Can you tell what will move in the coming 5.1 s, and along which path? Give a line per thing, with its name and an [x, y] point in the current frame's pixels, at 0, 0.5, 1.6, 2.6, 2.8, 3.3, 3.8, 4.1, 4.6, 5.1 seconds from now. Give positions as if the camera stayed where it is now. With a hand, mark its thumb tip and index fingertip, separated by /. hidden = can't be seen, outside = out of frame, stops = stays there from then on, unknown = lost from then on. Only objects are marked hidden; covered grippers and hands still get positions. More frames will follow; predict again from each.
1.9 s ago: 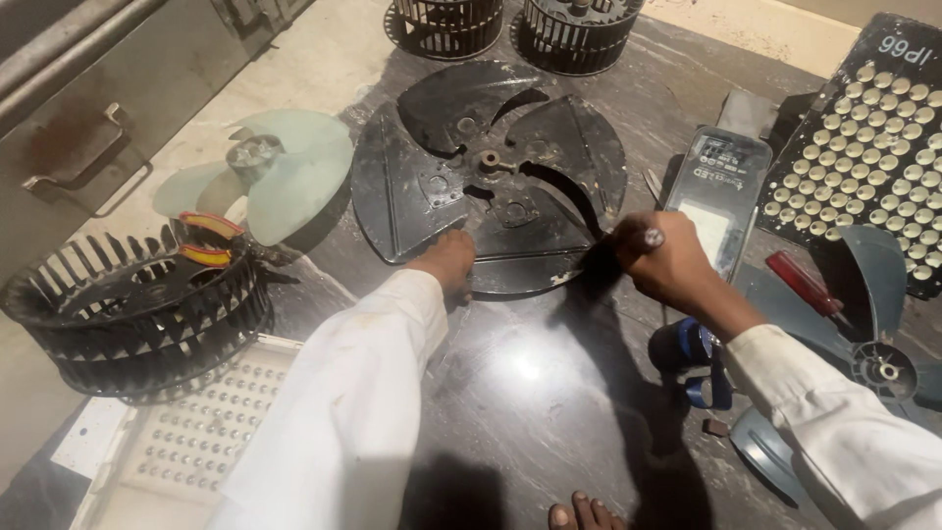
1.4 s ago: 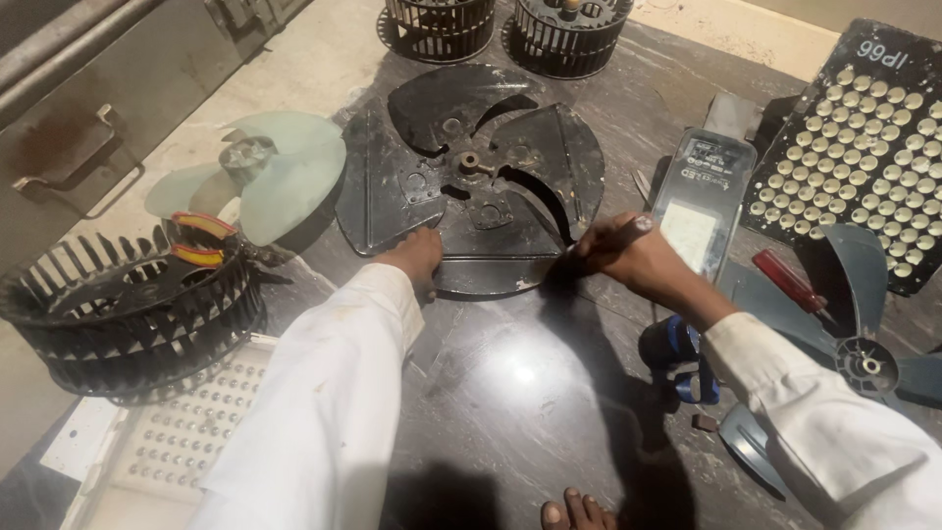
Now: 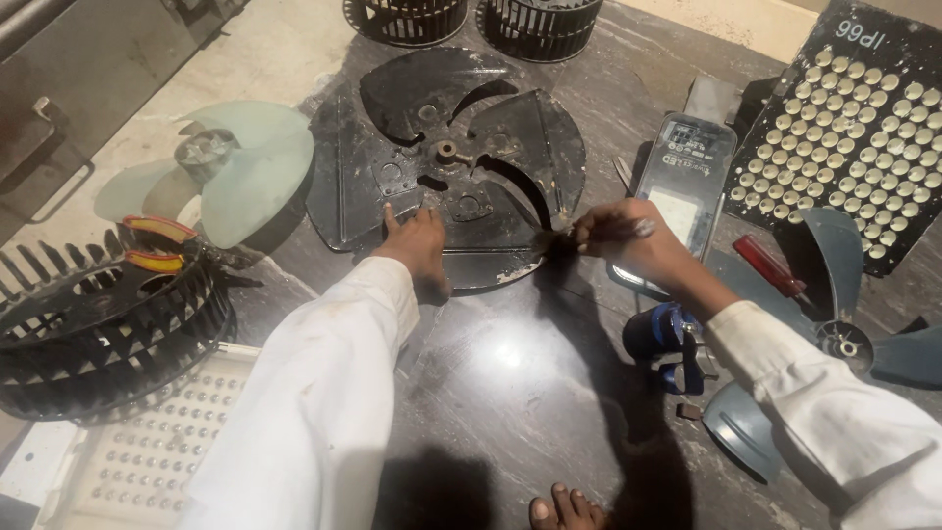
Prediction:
paintbrush with dark red handle: [586, 240] [540, 252] [556, 261] [541, 224] [569, 227] [557, 223] [560, 238] [524, 270] [510, 346] [510, 346]
left hand: [435, 295]/[428, 208] [464, 297]/[440, 200] [459, 299]/[433, 204] [460, 300]/[435, 206] [460, 300]/[434, 206] [459, 300]/[434, 205] [458, 302]/[433, 204] [458, 302]/[432, 204] [499, 293]/[479, 211] [461, 280]/[403, 209]
right hand: [583, 246]/[576, 248] [551, 247]/[542, 246] [554, 257]/[544, 258] [544, 221]/[538, 221] [568, 216]/[565, 219] [552, 240]/[541, 234] [558, 240]/[544, 239] [533, 302]/[506, 265] [666, 371]/[688, 350] [655, 370]/[654, 348]

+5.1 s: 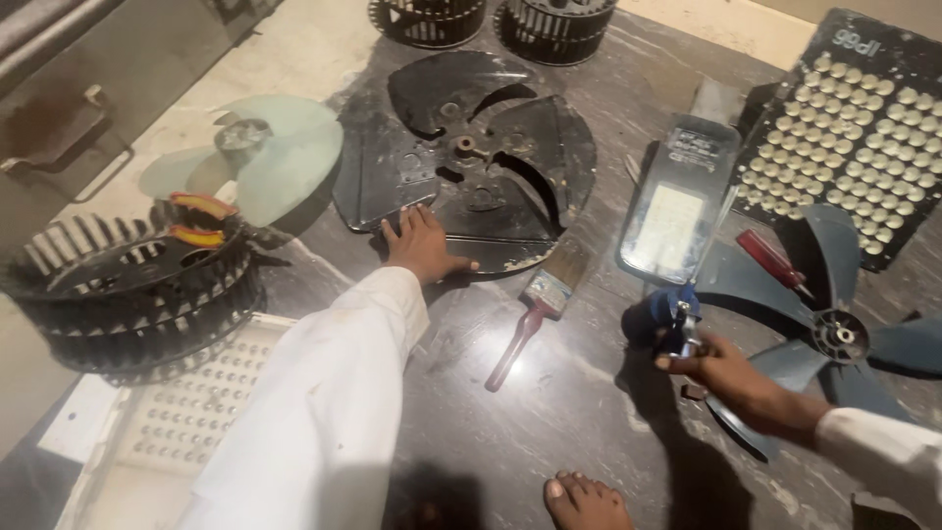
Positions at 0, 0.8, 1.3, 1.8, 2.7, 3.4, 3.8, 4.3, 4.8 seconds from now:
blue oil can with long spout: [664, 321] [570, 247] [566, 246] [584, 259] [591, 273] [586, 261] [558, 269] [580, 281] [590, 266]
left hand: [475, 270]/[422, 201] [433, 263]/[430, 228] [441, 284]/[424, 219] [443, 279]/[429, 235] [444, 282]/[422, 221] [444, 281]/[427, 236] stops
right hand: [661, 357]/[660, 339] [573, 200]/[571, 246] [568, 192]/[550, 224] [588, 219]/[597, 262] [591, 228]/[602, 275] [577, 215]/[591, 261] [556, 224]/[564, 261] [581, 236]/[597, 280] [593, 224]/[602, 267]

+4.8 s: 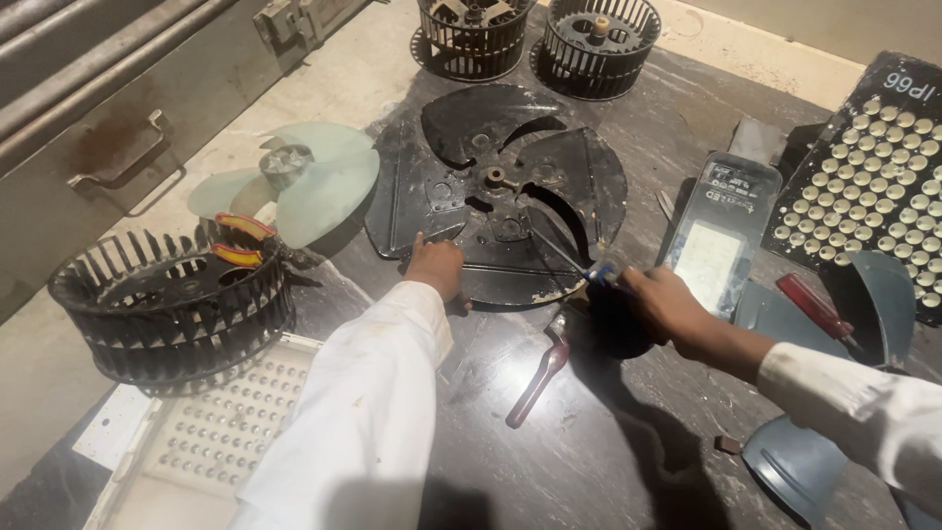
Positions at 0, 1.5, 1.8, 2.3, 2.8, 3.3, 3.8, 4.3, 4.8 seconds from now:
paintbrush with dark red handle: [556, 350] [556, 350] [556, 350] [556, 350] [589, 325] [561, 177] [548, 160] [552, 166] [543, 172]
blue oil can with long spout: [618, 306] [661, 326] [679, 352] [678, 342] stops
left hand: [467, 309]/[450, 265] [467, 311]/[449, 269] [464, 310]/[448, 275] [465, 308]/[447, 266] [465, 306]/[440, 250] [459, 315]/[437, 250] [483, 296]/[459, 236] [462, 316]/[443, 249] [482, 303]/[457, 242]
right hand: [622, 261]/[630, 305] [692, 295]/[670, 328] [727, 347]/[702, 366] [625, 392]/[582, 352] [562, 386]/[549, 381] [581, 169]/[596, 171] [577, 181]/[593, 181] [576, 146]/[578, 153] [558, 199]/[554, 188]

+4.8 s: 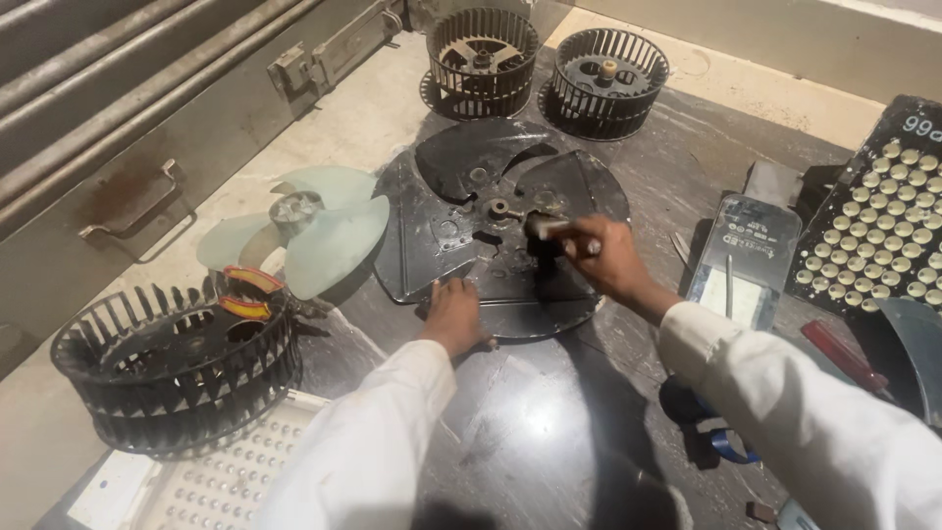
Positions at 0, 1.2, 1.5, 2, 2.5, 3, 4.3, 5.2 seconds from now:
paintbrush with dark red handle: [559, 236] [589, 233] [588, 268] [570, 249] [568, 260] [529, 256] [559, 252] [513, 326]
left hand: [491, 345]/[465, 281] [486, 352]/[459, 289] [486, 354]/[458, 286] [490, 356]/[463, 291] [490, 356]/[462, 293] [488, 356]/[462, 288] [489, 360]/[462, 291] [470, 352]/[436, 281]
right hand: [569, 241]/[565, 230] [610, 226]/[595, 220] [607, 255]/[589, 252] [596, 247]/[583, 250] [587, 238]/[575, 243] [546, 229]/[542, 234] [547, 242]/[557, 250] [505, 316]/[496, 310]

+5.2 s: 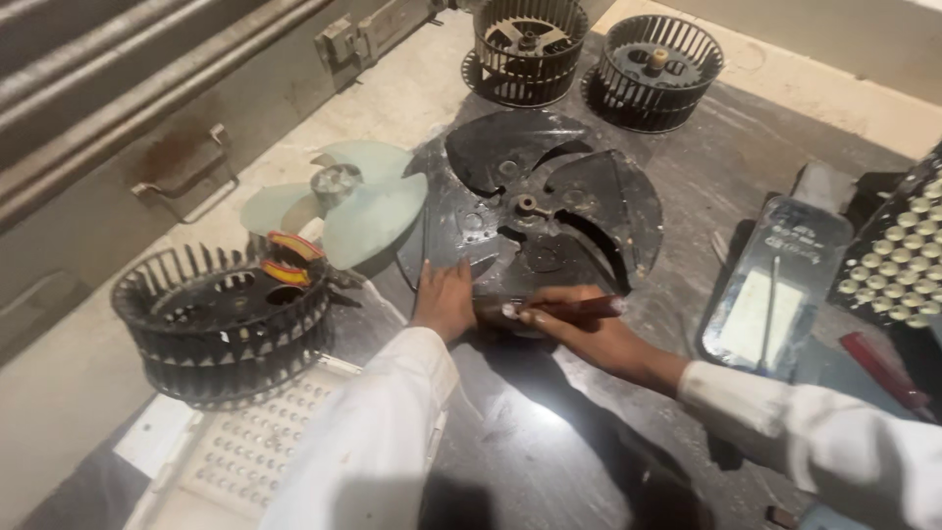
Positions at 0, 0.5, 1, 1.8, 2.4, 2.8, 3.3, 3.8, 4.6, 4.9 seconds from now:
paintbrush with dark red handle: [542, 311] [557, 272] [564, 329] [598, 268] [660, 311] [643, 316] [631, 259] [630, 282] [586, 217] [572, 208]
left hand: [493, 334]/[465, 262] [475, 324]/[474, 273] [473, 324]/[475, 280] [492, 346]/[491, 273] [522, 351]/[490, 282] [518, 351]/[487, 284] [517, 351]/[490, 282] [516, 353]/[492, 285] stops
right hand: [535, 300]/[526, 294] [546, 294]/[536, 284] [560, 317]/[546, 315] [601, 261]/[596, 266] [647, 309]/[637, 314] [639, 303]/[630, 307] [630, 247]/[629, 258] [623, 273]/[619, 291] [571, 209]/[576, 215] [561, 204]/[564, 205]

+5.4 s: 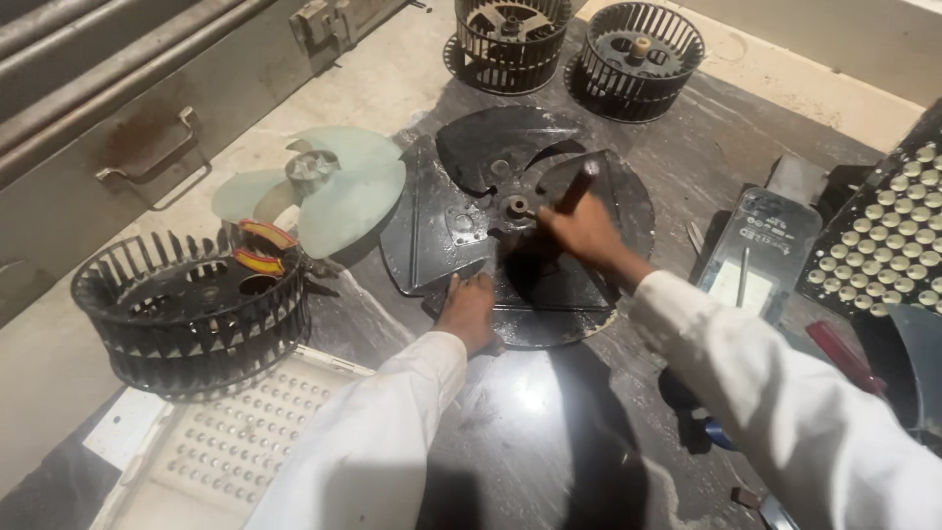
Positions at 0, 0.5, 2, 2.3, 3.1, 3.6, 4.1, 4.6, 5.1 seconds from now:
paintbrush with dark red handle: [553, 218] [562, 202] [576, 232] [602, 183] [602, 205] [605, 239] [626, 240] [686, 222] [685, 238]
right hand: [542, 185]/[552, 187] [543, 198]/[566, 203] [570, 218]/[583, 223] [591, 167]/[593, 179] [592, 202]/[592, 210] [603, 214]/[597, 223] [613, 228]/[606, 239] [676, 218]/[667, 214] [660, 250]/[654, 242]

